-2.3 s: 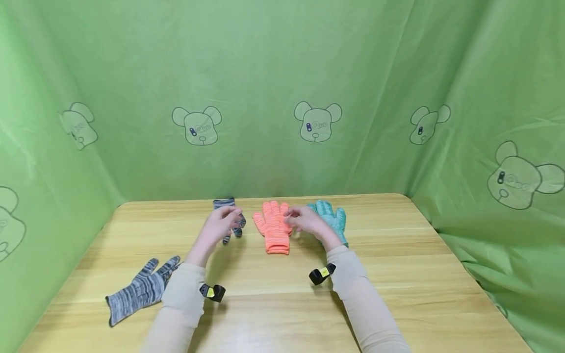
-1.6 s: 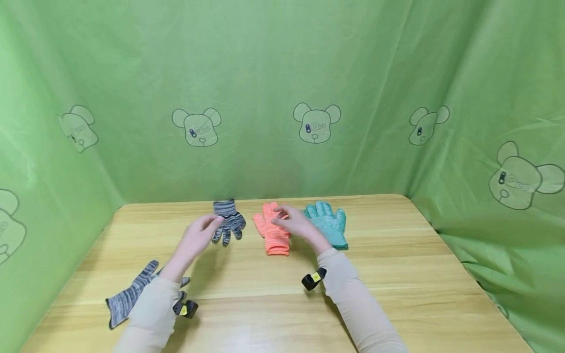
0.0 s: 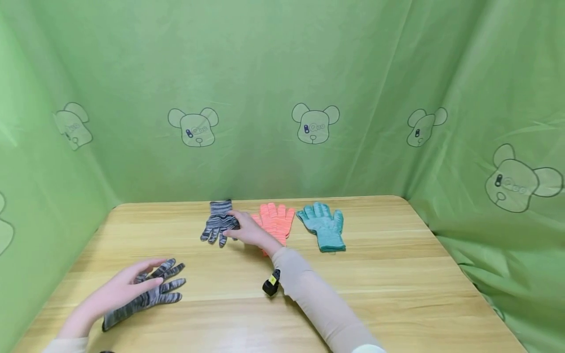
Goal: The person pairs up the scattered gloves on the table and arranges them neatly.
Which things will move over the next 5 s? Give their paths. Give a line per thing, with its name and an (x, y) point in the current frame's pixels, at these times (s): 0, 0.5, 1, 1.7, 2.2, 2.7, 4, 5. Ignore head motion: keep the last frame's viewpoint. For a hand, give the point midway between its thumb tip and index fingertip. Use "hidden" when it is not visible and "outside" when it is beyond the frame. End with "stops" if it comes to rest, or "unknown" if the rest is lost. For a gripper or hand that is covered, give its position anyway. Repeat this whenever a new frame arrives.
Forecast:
left hand: (180, 266) (164, 274) (157, 280) (155, 287) (156, 289) (154, 292) (159, 287) (160, 285)
right hand: (241, 220) (237, 221) (237, 226) (237, 227) (236, 230) (237, 233) (240, 233) (242, 231)

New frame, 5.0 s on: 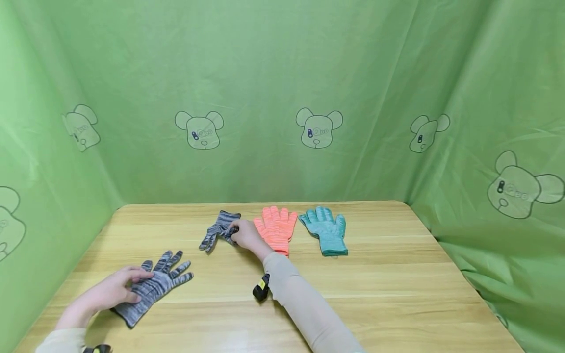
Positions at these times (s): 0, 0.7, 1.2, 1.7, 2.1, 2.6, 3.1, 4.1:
gray striped knit glove: (154, 285) (156, 283) (159, 280) (164, 275) (168, 272) (169, 271) (171, 268) (178, 264)
gray striped knit glove: (222, 227) (224, 225) (225, 223) (226, 222) (226, 222) (228, 222) (228, 222) (237, 217)
left hand: (163, 286) (165, 283) (167, 280) (172, 277) (174, 274) (176, 273) (178, 271) (186, 267)
right hand: (245, 233) (246, 230) (248, 227) (248, 225) (249, 223) (251, 221) (254, 219) (260, 215)

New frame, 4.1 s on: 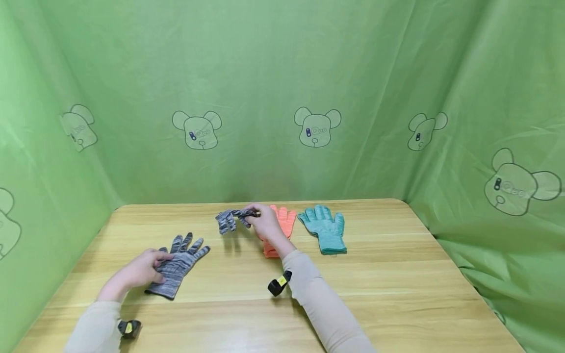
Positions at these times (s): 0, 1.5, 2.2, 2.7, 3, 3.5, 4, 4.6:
gray striped knit glove: (177, 265) (191, 257) (199, 251) (204, 250) (207, 247) (212, 245) (217, 242) (221, 239)
gray striped knit glove: (236, 217) (248, 210) (257, 208) (265, 207) (269, 204) (274, 202) stops
left hand: (185, 267) (199, 259) (207, 254) (212, 252) (215, 251) (221, 247) (224, 244) (229, 241)
right hand: (259, 214) (273, 207) (282, 206) (290, 204) (295, 202) (299, 199) stops

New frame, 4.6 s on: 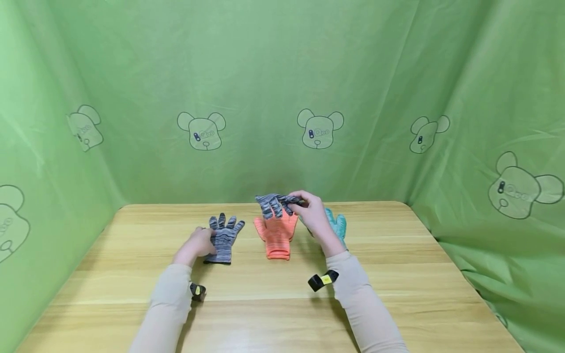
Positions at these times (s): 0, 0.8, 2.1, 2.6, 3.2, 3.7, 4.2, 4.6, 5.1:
gray striped knit glove: (276, 202) (275, 203) (275, 204) (275, 204) (273, 203) (270, 201) (264, 202) (258, 203) (252, 207)
left hand: (231, 242) (234, 239) (237, 237) (237, 238) (239, 237) (237, 230) (237, 220) (239, 214) (242, 209)
right hand: (302, 200) (301, 201) (301, 202) (301, 202) (299, 201) (295, 199) (290, 199) (285, 201) (279, 203)

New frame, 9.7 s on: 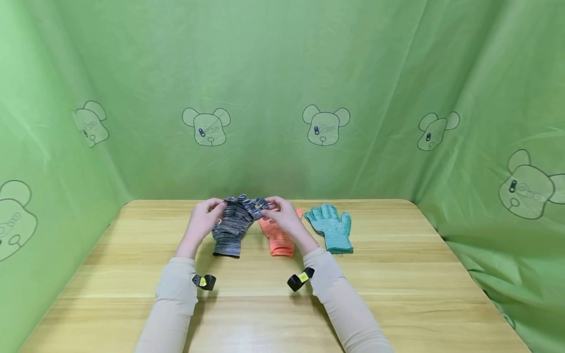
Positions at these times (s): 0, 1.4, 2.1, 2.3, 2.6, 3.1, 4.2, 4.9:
right hand: (277, 205) (275, 204) (274, 204) (274, 204) (273, 204) (269, 206) (258, 206) (256, 209)

